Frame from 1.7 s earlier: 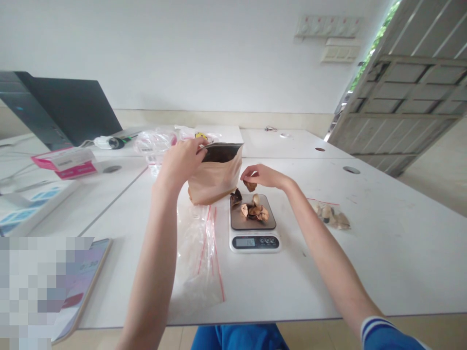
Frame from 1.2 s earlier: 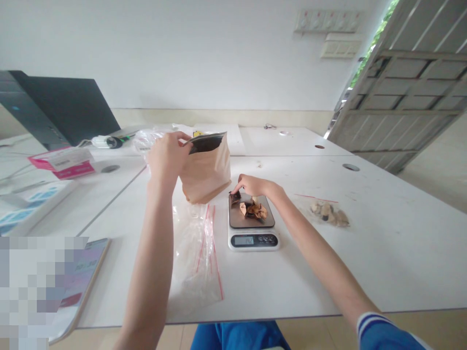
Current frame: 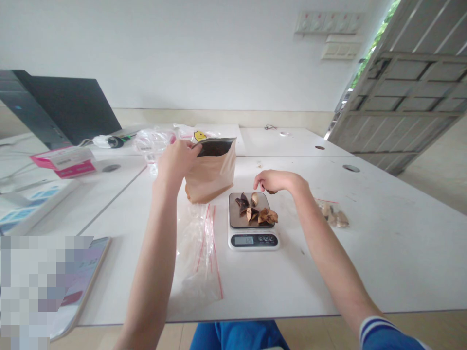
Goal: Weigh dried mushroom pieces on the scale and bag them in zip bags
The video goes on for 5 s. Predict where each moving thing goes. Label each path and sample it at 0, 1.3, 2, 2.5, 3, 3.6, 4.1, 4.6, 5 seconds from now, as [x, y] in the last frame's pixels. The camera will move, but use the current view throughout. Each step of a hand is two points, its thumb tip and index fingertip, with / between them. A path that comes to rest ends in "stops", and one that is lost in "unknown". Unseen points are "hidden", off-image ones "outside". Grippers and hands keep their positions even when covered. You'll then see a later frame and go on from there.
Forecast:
brown kraft paper pouch: [211, 171] [212, 172] [223, 188] [238, 191] [233, 189] [224, 190] [227, 192] [223, 191] [216, 182]
left hand: [200, 146]/[197, 153] [202, 147]/[200, 154] [223, 184]/[226, 182] [224, 192]/[230, 192] [223, 190]/[226, 188] [224, 185]/[225, 180] [224, 186]/[225, 187] [221, 183]/[222, 181] [211, 166]/[213, 166]
right hand: [269, 188]/[255, 191] [242, 188]/[235, 191] [239, 190]/[228, 195] unknown

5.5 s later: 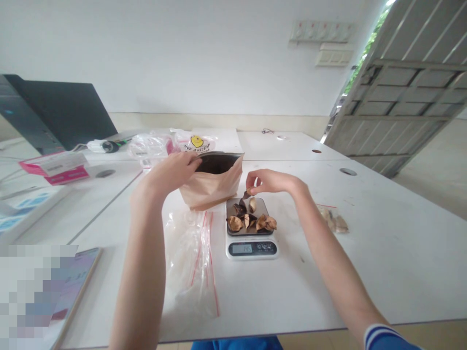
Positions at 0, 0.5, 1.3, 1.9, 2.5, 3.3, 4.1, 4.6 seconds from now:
brown kraft paper pouch: [212, 182] [211, 182] [211, 182] [209, 173] stops
clear zip bag with red seal: hidden hidden hidden hidden hidden [190, 254] [221, 183] [208, 202]
dark dried mushroom piece: [246, 195] [251, 198] [301, 223] stops
left hand: [191, 165]/[201, 168] [193, 164]/[202, 167] [191, 169]/[201, 171] [192, 122]/[189, 111] unknown
right hand: [254, 193]/[250, 190] [258, 197]/[253, 195] [266, 200]/[257, 197] [275, 182]/[270, 185] [273, 180]/[272, 183] [269, 188]/[268, 189] [222, 185]/[232, 197] [234, 188]/[244, 202]

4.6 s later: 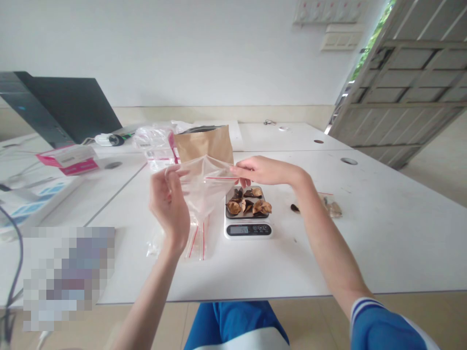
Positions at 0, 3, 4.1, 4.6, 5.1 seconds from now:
clear zip bag with red seal: [207, 187] [213, 203] [214, 210] [213, 209] [225, 223]
heap of dried mushroom pieces: [248, 204] [230, 202] [216, 218] [214, 219] [226, 237]
left hand: [176, 173]/[180, 169] [184, 198]/[191, 200] [190, 198]/[197, 199] unknown
right hand: [229, 172]/[239, 186] [233, 191]/[231, 179] [206, 166]/[200, 174] [212, 187]/[211, 179] [230, 227]/[232, 213]

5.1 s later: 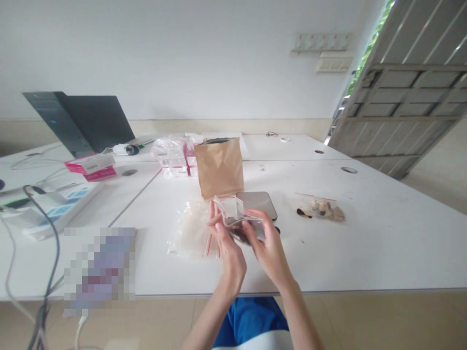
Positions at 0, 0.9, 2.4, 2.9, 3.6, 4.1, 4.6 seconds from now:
clear zip bag with red seal: [239, 223] [252, 243] [250, 241] [248, 243] [247, 245] [251, 247] [251, 253]
heap of dried mushroom pieces: [242, 233] [251, 249] [245, 243] [246, 246] [245, 247] [249, 250] [249, 257]
left hand: [213, 225]/[223, 216] [218, 231]/[227, 231] [219, 228]/[224, 232] [225, 231]/[227, 235] [228, 232]/[231, 234] [229, 236]/[232, 235] [234, 239]/[236, 241]
right hand: [246, 224]/[246, 213] [284, 227]/[268, 233] [280, 224]/[273, 226] [273, 228]/[273, 228] [266, 231]/[263, 231] [271, 231]/[269, 233] [265, 242]/[261, 241]

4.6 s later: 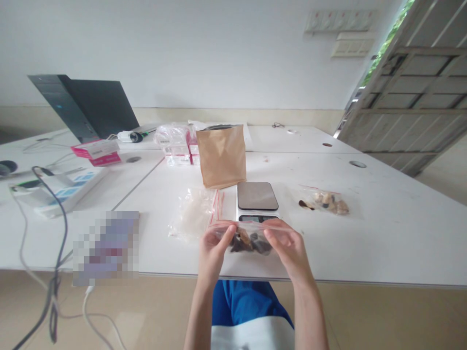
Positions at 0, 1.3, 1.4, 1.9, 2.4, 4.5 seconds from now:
clear zip bag with red seal: [250, 239] [250, 240] [250, 240] [249, 242] [249, 239] [343, 211]
heap of dried mushroom pieces: [248, 242] [249, 245] [249, 244] [248, 246] [248, 243] [346, 219]
left hand: [234, 224]/[236, 227] [240, 226]/[239, 230] [241, 227]/[240, 229] [245, 230]/[243, 231] [243, 226]/[240, 227] [246, 154]/[253, 153]
right hand: [264, 228]/[261, 228] [258, 225]/[255, 226] [258, 226]/[254, 225] [252, 229]/[249, 229] [251, 226]/[248, 222] [364, 188]/[371, 190]

